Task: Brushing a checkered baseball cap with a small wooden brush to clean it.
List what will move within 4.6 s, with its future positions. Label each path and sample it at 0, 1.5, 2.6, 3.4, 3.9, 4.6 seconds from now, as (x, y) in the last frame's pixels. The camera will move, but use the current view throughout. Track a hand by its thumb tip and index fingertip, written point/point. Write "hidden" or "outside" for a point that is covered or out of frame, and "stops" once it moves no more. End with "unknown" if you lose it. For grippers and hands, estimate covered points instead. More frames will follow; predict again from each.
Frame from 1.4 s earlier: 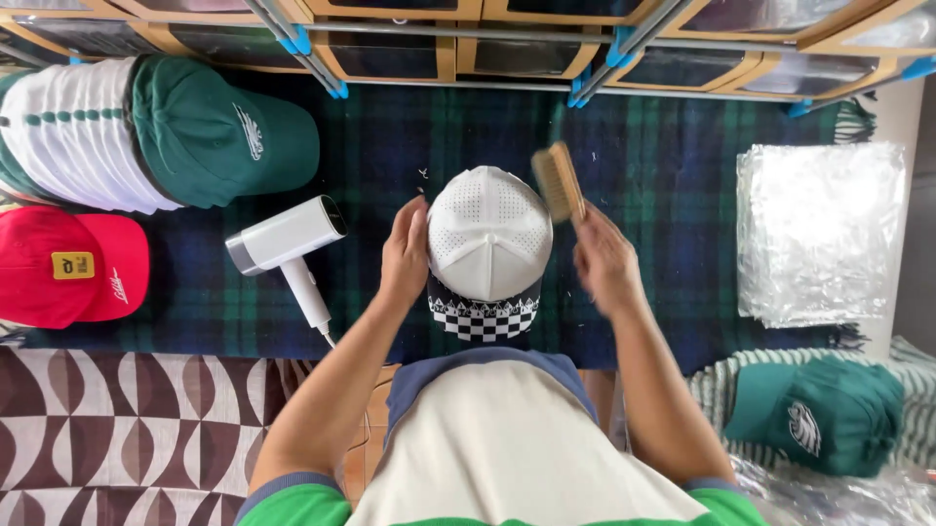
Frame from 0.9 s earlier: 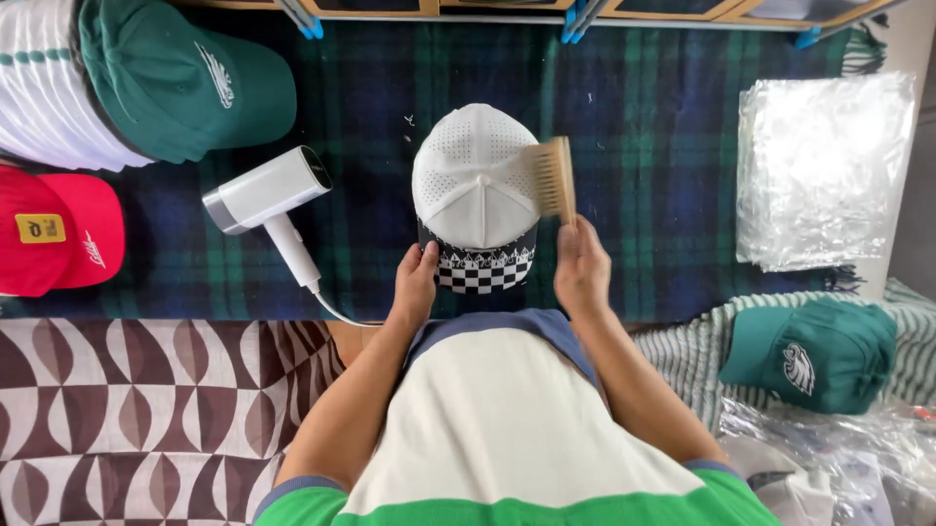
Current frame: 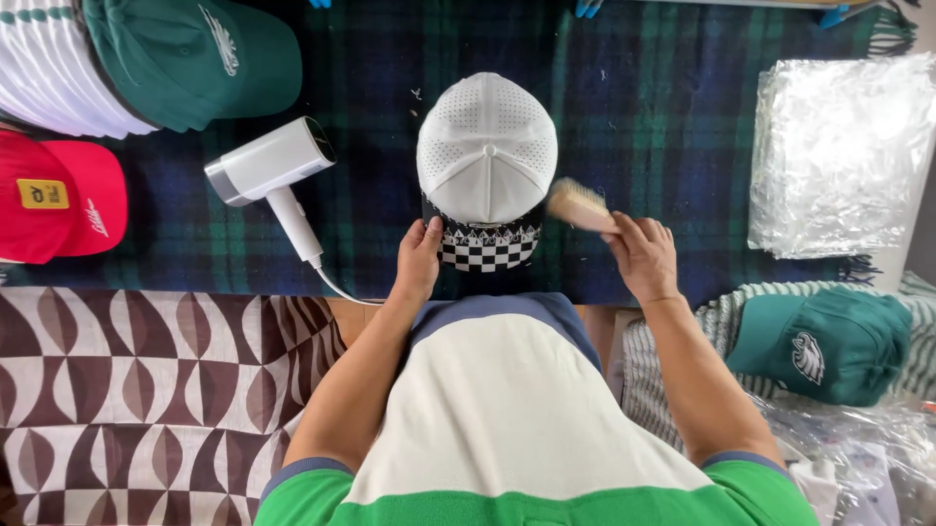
small wooden brush: (592, 215) (538, 212) (504, 85) (500, 104) (504, 77) (402, 140)
left hand: (435, 219)/(438, 236) (435, 223)/(440, 240) (499, 135)/(497, 113) (485, 93)/(465, 113) (484, 84)/(458, 111) (382, 149)/(397, 184)
right hand: (608, 233)/(613, 216) (547, 242)/(553, 224) (509, 144)/(527, 144) (506, 152)/(511, 150) (528, 150)/(529, 143) (537, 148)/(544, 133)

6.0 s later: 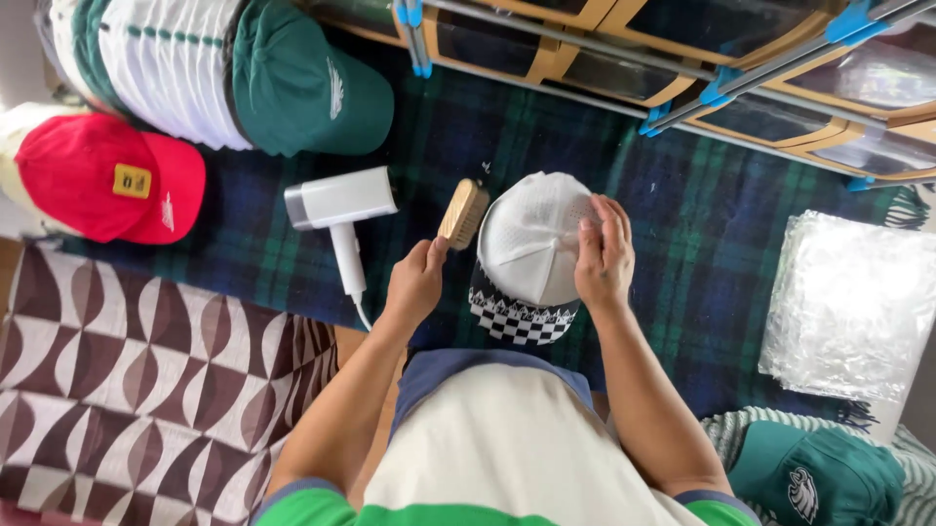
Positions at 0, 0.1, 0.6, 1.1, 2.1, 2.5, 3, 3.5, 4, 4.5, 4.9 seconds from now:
small wooden brush: (458, 225) (496, 217) (533, 165) (529, 163) (502, 257) (467, 262) (449, 272) (467, 276) (426, 240) (524, 302) (480, 281)
left hand: (442, 238)/(445, 267) (488, 231)/(478, 248) (520, 157)/(495, 183) (524, 150)/(499, 160) (488, 282)/(481, 286) (461, 288)/(468, 300) (444, 296)/(442, 303) (462, 270)/(439, 266) (408, 242)/(393, 235) (504, 313)/(488, 303) (470, 303)/(469, 300)
right hand: (589, 220)/(595, 198) (586, 223)/(595, 202) (608, 224)/(606, 212) (614, 226)/(612, 218) (602, 207)/(596, 190) stops

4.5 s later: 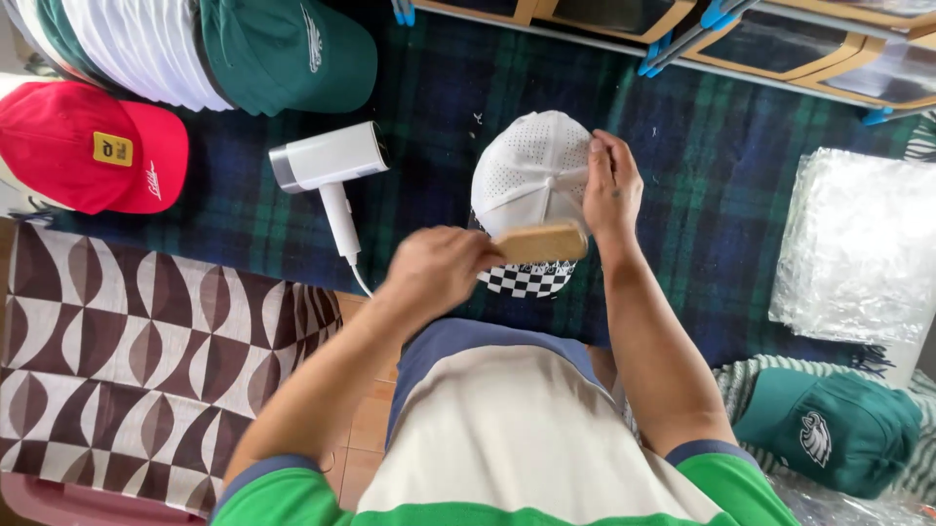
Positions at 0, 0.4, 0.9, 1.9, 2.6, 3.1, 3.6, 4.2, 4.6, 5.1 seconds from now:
small wooden brush: (524, 247) (479, 233) (463, 182) (567, 106) (499, 103) (489, 100) (574, 108) (468, 136) (454, 198) (456, 214)
left hand: (503, 259)/(486, 250) (469, 255)/(469, 253) (454, 204)/(460, 226) (547, 106)/(523, 123) (483, 103)/(460, 129) (471, 107)/(453, 131) (563, 99)/(526, 124) (451, 135)/(433, 161) (439, 212)/(446, 241) (445, 229)/(455, 250)
right hand: (601, 136)/(596, 130) (599, 135)/(594, 129) (603, 131)/(593, 132) (608, 129)/(591, 138) (610, 125)/(591, 122) (617, 133)/(600, 134) (629, 152)/(610, 154) (596, 128)/(586, 117) stops

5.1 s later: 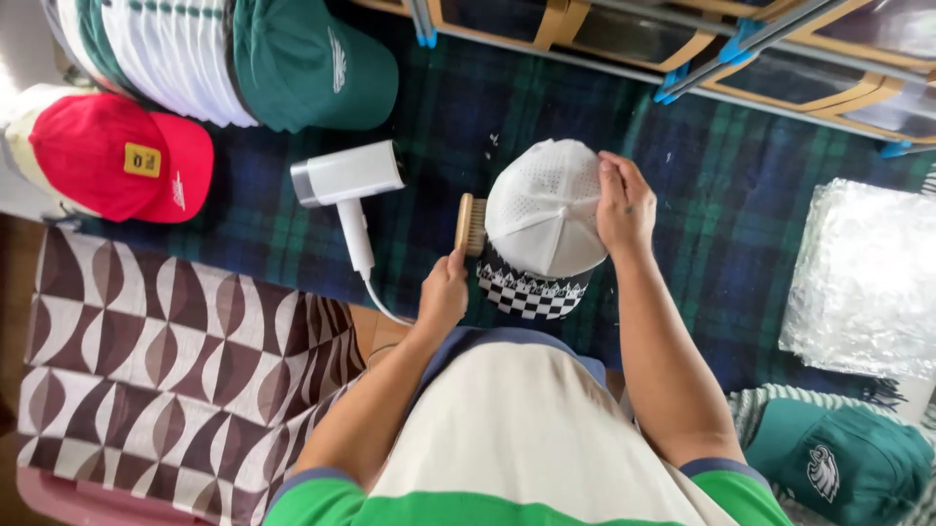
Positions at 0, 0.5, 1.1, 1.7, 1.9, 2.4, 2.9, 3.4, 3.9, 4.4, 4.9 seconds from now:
small wooden brush: (467, 237) (464, 247) (517, 159) (556, 144) (567, 132) (512, 175) (498, 260) (562, 245) (500, 286) (494, 307) (517, 307)
left hand: (455, 251)/(464, 272) (449, 259)/(459, 286) (491, 175)/(478, 196) (528, 153)/(509, 162) (556, 128)/(528, 145) (495, 211)/(488, 209) (490, 285)/(495, 293) (478, 280)/(459, 255) (474, 282)/(480, 277) (423, 263)/(479, 266) (461, 261)/(485, 267)
right hand: (610, 161)/(600, 154) (609, 162)/(598, 154) (613, 169)/(603, 160) (622, 177)/(610, 171) (628, 178)/(612, 175) (629, 179)/(611, 176) (496, 314)/(503, 286) (570, 283)/(573, 280) (512, 312)/(526, 301) (505, 326)/(522, 328) (533, 321)/(543, 316)

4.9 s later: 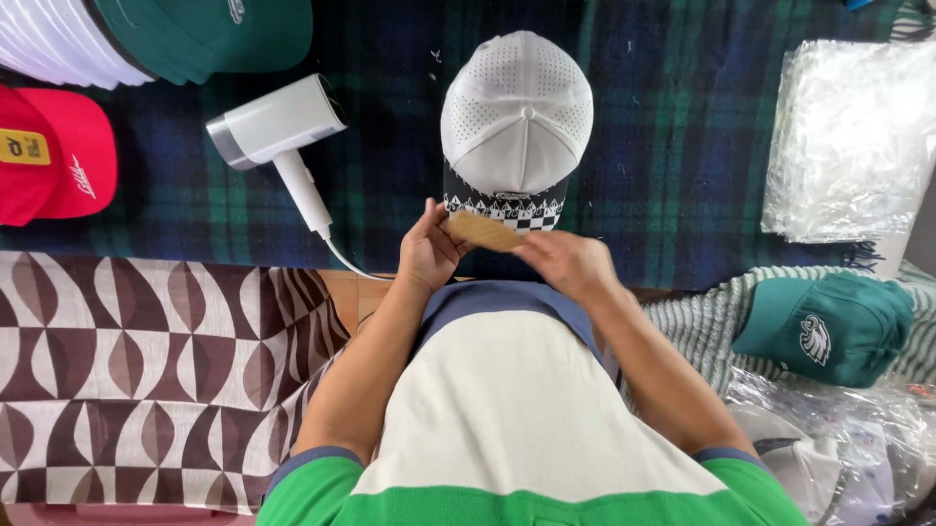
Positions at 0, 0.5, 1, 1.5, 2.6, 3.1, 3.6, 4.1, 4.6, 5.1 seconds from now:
small wooden brush: (496, 237) (506, 241) (549, 232) (600, 201) (532, 255) (476, 201) (597, 226) (604, 204) (607, 144) (605, 176)
left hand: (427, 200)/(454, 203) (449, 208)/(453, 206) (447, 206)/(452, 205) (447, 208)/(452, 206) (449, 206)/(454, 204) (395, 208)/(445, 210) (454, 206)/(455, 203) (454, 208)/(457, 206) (453, 209)/(457, 206) (428, 158)/(417, 137)
right hand: (515, 248)/(525, 241) (527, 248)/(533, 247) (569, 235)/(579, 232) (616, 207)/(627, 205) (552, 252)/(563, 252) (500, 229)/(517, 226) (611, 246)/(627, 236) (621, 224)/(636, 224) (621, 182)/(621, 190) (610, 217)/(595, 223)

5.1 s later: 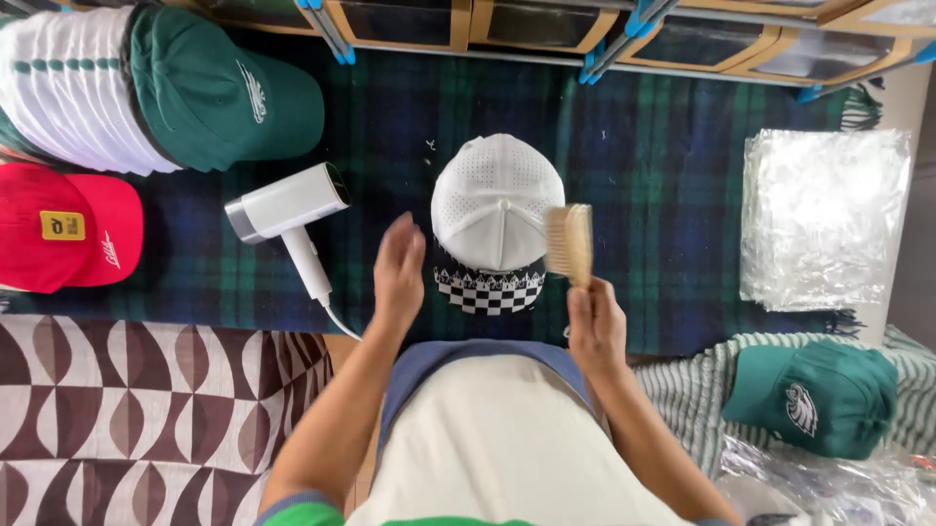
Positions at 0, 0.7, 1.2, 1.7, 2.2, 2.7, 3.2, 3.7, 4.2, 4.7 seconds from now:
small wooden brush: (575, 257) (524, 216) (549, 146) (588, 215) (540, 177) (572, 232) (535, 182) (631, 229) (618, 250) (618, 250)
left hand: (416, 239)/(408, 219) (468, 137)/(484, 137) (491, 238)/(479, 200) (480, 238)/(464, 193) (481, 238)/(465, 195) (481, 238)/(466, 195) (479, 241)/(463, 197) (478, 241)/(463, 197) (435, 243)/(436, 237) (429, 249)/(433, 262)
right hand: (580, 295)/(568, 298) (550, 251)/(552, 222) (564, 182)/(557, 174) (594, 249)/(598, 228) (560, 216)/(554, 192) (582, 243)/(578, 234) (557, 217)/(553, 190) (624, 261)/(632, 245) (567, 214)/(570, 182) (559, 200)/(560, 170)

